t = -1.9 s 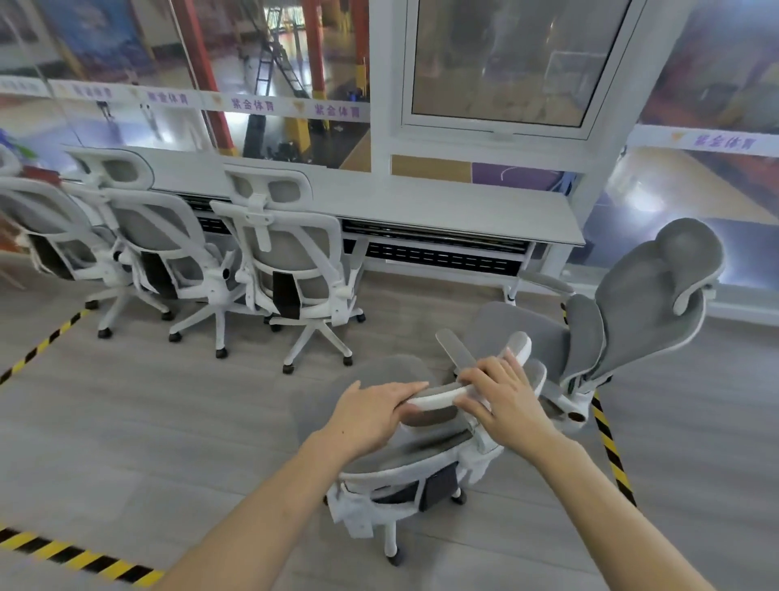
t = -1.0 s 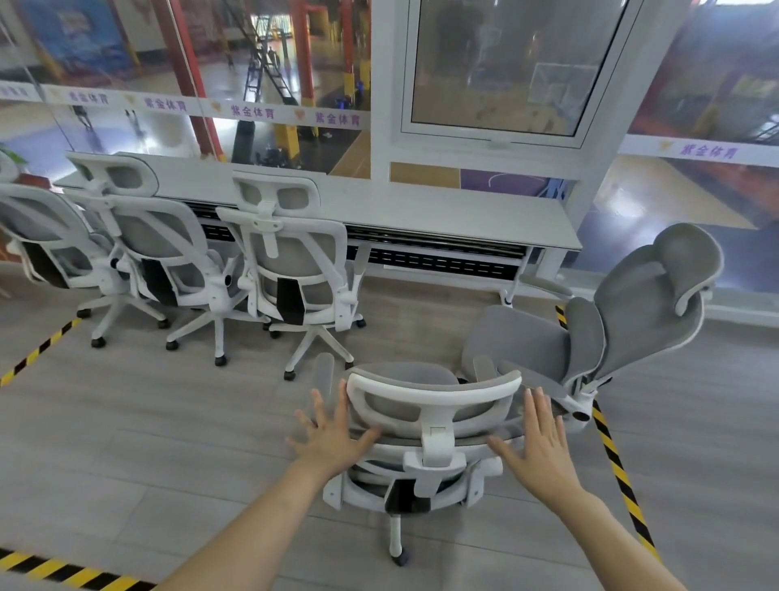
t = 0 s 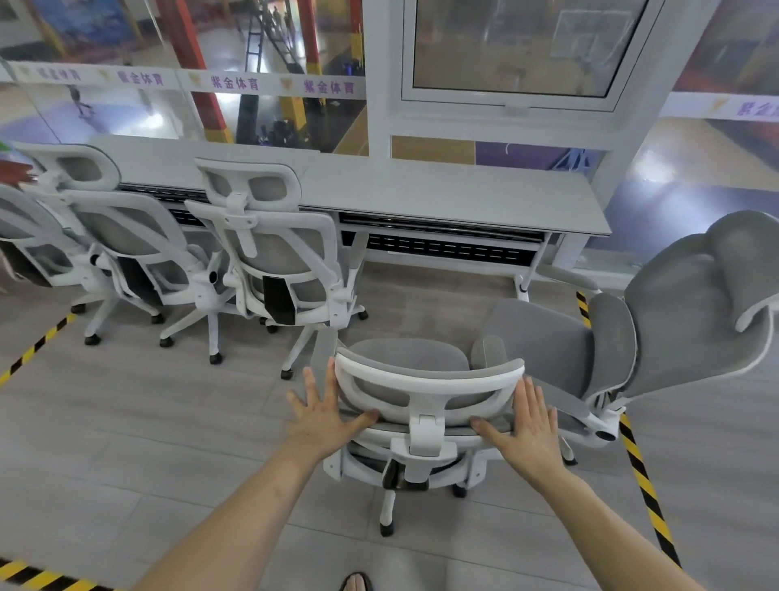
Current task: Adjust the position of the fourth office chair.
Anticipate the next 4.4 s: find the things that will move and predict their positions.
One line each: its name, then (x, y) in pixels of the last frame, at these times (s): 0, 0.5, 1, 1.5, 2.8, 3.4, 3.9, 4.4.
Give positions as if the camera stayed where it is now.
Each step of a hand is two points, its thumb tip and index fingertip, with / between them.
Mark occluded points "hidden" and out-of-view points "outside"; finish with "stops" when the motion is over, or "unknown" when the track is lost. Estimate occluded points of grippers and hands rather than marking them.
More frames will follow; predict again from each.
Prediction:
white and grey mesh office chair: (416, 420) (433, 386) (442, 355) (444, 325) (447, 290) (443, 293) stops
left hand: (382, 414)/(330, 358) (392, 349)/(352, 300) (411, 302)/(374, 263) (430, 264)/(396, 231) (431, 221)/(400, 196) (422, 227)/(394, 199) (420, 225)/(393, 197) (416, 223)/(391, 194)
right hand: (478, 417)/(519, 372) (475, 360)/(520, 330) (486, 310)/(524, 290) (498, 268)/(526, 252) (489, 223)/(514, 213) (482, 229)/(510, 218) (480, 227)/(507, 215) (475, 227)/(505, 218)

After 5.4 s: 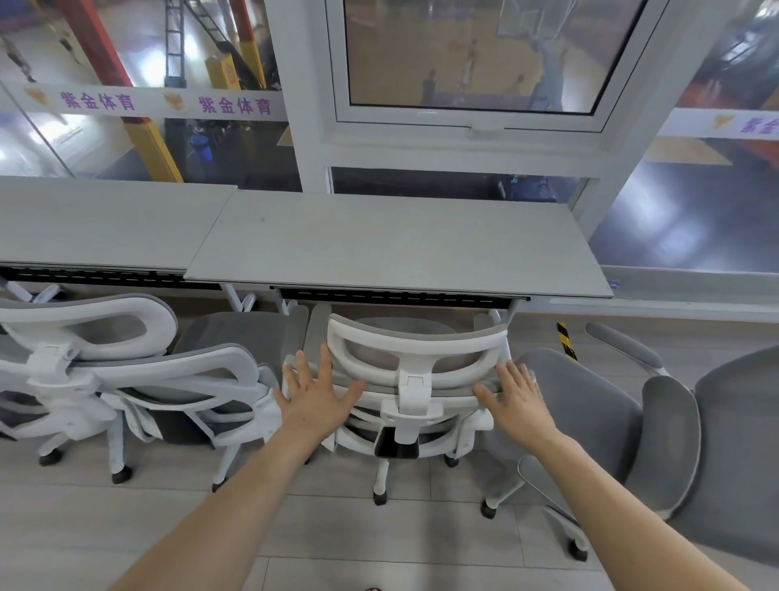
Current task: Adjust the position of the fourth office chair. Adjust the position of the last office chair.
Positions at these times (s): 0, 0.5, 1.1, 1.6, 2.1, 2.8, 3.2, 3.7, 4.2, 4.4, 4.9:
white and grey mesh office chair: (660, 445) (660, 445) (660, 445) (659, 449) (641, 451) (647, 463) (631, 470) (624, 464) (610, 450) (602, 437) (596, 412)
left hand: (364, 381)/(324, 346) (525, 474)/(503, 444) outside outside outside outside outside outside/(719, 481) outside/(683, 446) outside/(666, 419) (775, 419)/(657, 387)
right hand: (477, 386)/(497, 360) (635, 500)/(628, 468) outside outside outside outside outside outside outside outside outside

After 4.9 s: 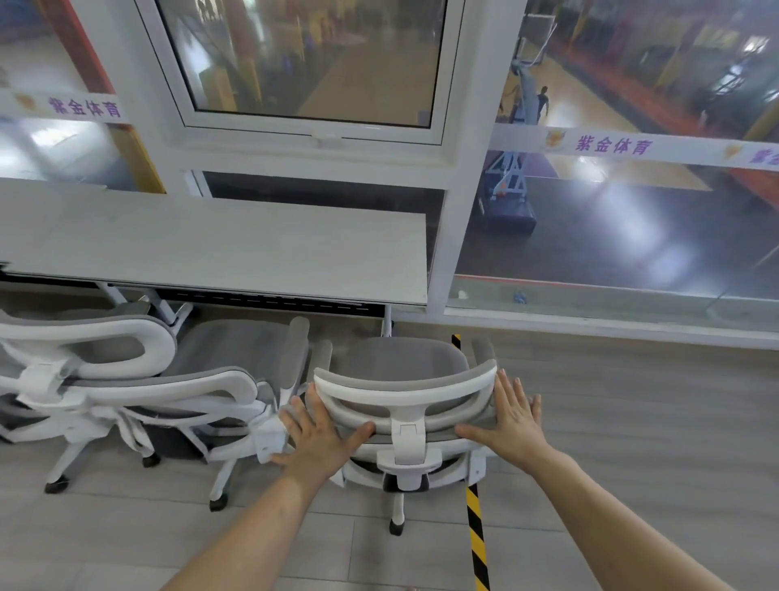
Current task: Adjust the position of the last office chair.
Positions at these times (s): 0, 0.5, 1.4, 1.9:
white and grey mesh office chair: (405, 420) (404, 409) stops
left hand: (376, 419)/(305, 385) (375, 406)/(312, 372) (370, 395)/(307, 365) (371, 399)/(307, 361)
right hand: (459, 424)/(494, 368) (455, 408)/(488, 357) stops

